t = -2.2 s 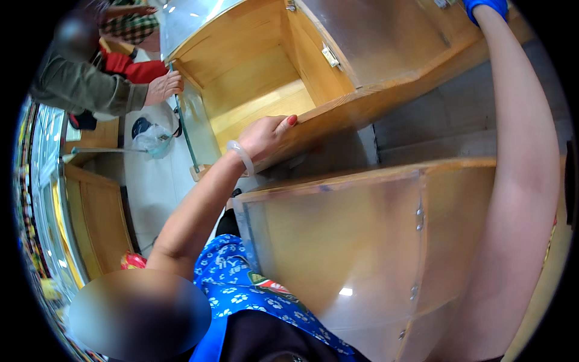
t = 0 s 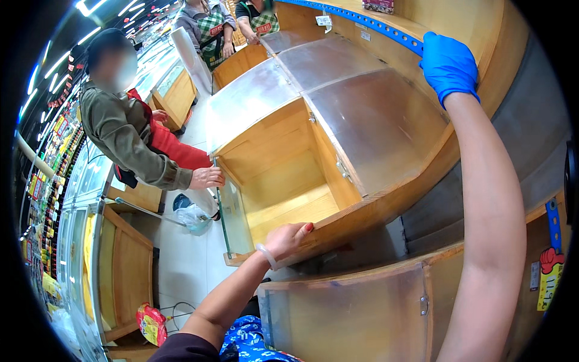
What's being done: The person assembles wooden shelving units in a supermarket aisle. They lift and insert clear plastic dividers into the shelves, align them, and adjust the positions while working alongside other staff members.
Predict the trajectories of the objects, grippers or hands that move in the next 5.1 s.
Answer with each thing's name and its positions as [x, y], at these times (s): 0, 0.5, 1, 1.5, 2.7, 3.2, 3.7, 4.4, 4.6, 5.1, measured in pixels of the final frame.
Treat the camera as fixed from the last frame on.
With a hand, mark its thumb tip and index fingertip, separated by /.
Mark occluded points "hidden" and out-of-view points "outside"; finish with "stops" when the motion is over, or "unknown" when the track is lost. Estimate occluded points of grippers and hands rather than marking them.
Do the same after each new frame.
wooden shelving unit with clear-lidded bins: [330, 68] [331, 68] [332, 67] [335, 68] [331, 96] [343, 117] [336, 110] [332, 55] [338, 51] [329, 58]
left hand: [312, 226]/[307, 230] [312, 226]/[306, 230] [312, 225]/[305, 230] [311, 224]/[305, 229] [305, 221]/[296, 227] [317, 237]/[314, 238] [316, 232]/[313, 236] [325, 237]/[325, 240] [329, 242]/[329, 243] [205, 248]/[209, 253]
right hand: [427, 55]/[433, 48] [427, 52]/[433, 46] [428, 53]/[434, 47] [426, 49]/[432, 46] [432, 38]/[436, 37] unknown

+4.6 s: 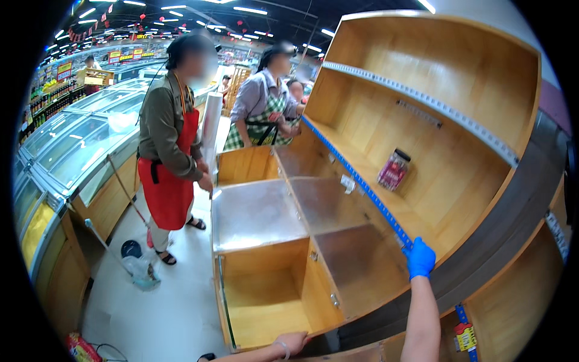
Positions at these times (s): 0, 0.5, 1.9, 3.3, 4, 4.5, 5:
left hand: [311, 338]/[306, 339] [188, 325]/[188, 330] [92, 311]/[94, 313] [108, 262]/[111, 266] [111, 254]/[113, 259] [155, 297]/[160, 293] [229, 336]/[234, 332]
right hand: [406, 252]/[416, 248] [348, 307]/[357, 290] [179, 307]/[185, 301] [177, 320]/[185, 321] [179, 351]/[188, 352] [221, 360]/[237, 356] [237, 341]/[237, 343]

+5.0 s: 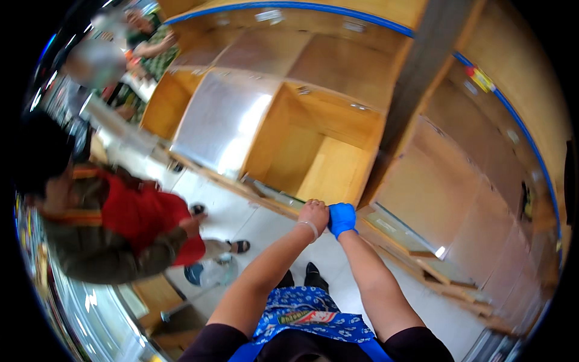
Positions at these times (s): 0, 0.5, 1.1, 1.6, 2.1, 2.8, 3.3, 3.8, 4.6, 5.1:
wooden shelving unit with clear-lidded bins: [267, 50] [273, 47] [272, 45] [275, 51] [275, 48] [272, 45] [275, 44] [274, 48] [270, 46] [286, 48]
left hand: [323, 219]/[321, 212] [319, 210]/[317, 209] [308, 217]/[305, 216] [345, 226]/[336, 213] [342, 210]/[339, 211] [341, 227]/[337, 230] [351, 205]/[348, 199] [351, 201]/[348, 201] [346, 206]/[343, 205] [349, 227]/[344, 219]
right hand: [330, 215]/[332, 217] [328, 211]/[330, 213] [317, 218]/[320, 219] [349, 199]/[351, 194] [340, 199]/[342, 199] [342, 218]/[343, 217] [370, 154]/[359, 138] [387, 116]/[376, 114] [395, 79]/[394, 78] [417, 108]/[419, 102]

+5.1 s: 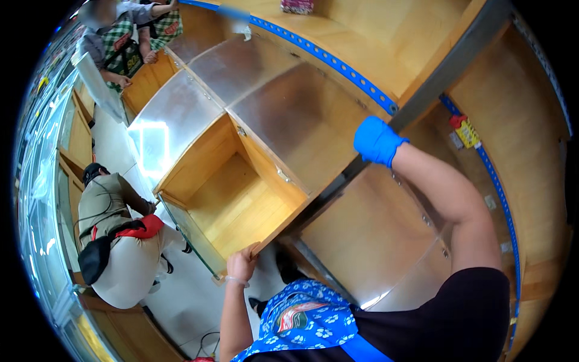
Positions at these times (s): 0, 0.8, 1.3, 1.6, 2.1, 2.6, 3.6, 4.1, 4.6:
wooden shelving unit with clear-lidded bins: [246, 59] [241, 82] [235, 77] [232, 59] [241, 58] [226, 55] [239, 61] [247, 65] [253, 63]
left hand: [257, 256]/[255, 247] [253, 247]/[250, 245] [252, 265]/[255, 253] [247, 266]/[248, 251] [185, 219]/[183, 216] [211, 243]/[199, 220] [365, 123]/[359, 118] [370, 140]/[361, 136] [364, 132]/[358, 126]
right hand: [365, 152]/[370, 146] [359, 127]/[364, 119] [335, 153]/[345, 152] [295, 177]/[299, 175] [217, 272]/[233, 273] [291, 270]/[310, 253] [399, 45]/[396, 43] [416, 65]/[417, 60] [409, 63]/[403, 59]

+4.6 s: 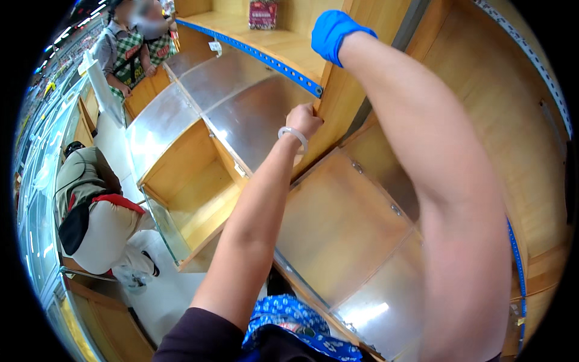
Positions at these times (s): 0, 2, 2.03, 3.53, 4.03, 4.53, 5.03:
left hand: [314, 119]/[309, 115] [141, 287]/[145, 283] [140, 286]/[145, 282] [200, 282]/[202, 281] [188, 291]/[193, 288] [162, 276]/[167, 272] [165, 277]/[169, 272]
right hand: [334, 45]/[330, 43] [182, 290]/[176, 276] [182, 291]/[177, 277] [223, 318]/[227, 318] [225, 326]/[231, 318] [211, 303]/[214, 294] [217, 311]/[221, 302]

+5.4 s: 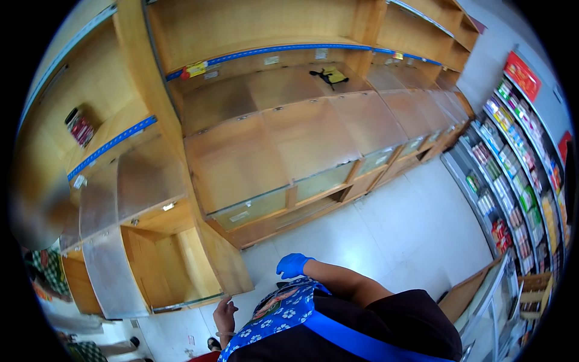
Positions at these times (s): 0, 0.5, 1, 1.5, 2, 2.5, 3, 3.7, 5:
left hand: [231, 304]/[230, 298] [242, 283]/[243, 278] [325, 230]/[325, 227] [383, 177]/[384, 169] [395, 147]/[391, 136] [406, 174]/[402, 173] [413, 212]/[408, 215] [408, 232]/[404, 232] [442, 243]/[439, 245]
right hand: [283, 279]/[279, 273] [304, 274]/[302, 270] [368, 244]/[366, 240] [400, 235]/[398, 236] [432, 215]/[431, 216] [435, 170]/[433, 170] [423, 175]/[421, 178] [407, 175]/[405, 178] [411, 181]/[409, 183]

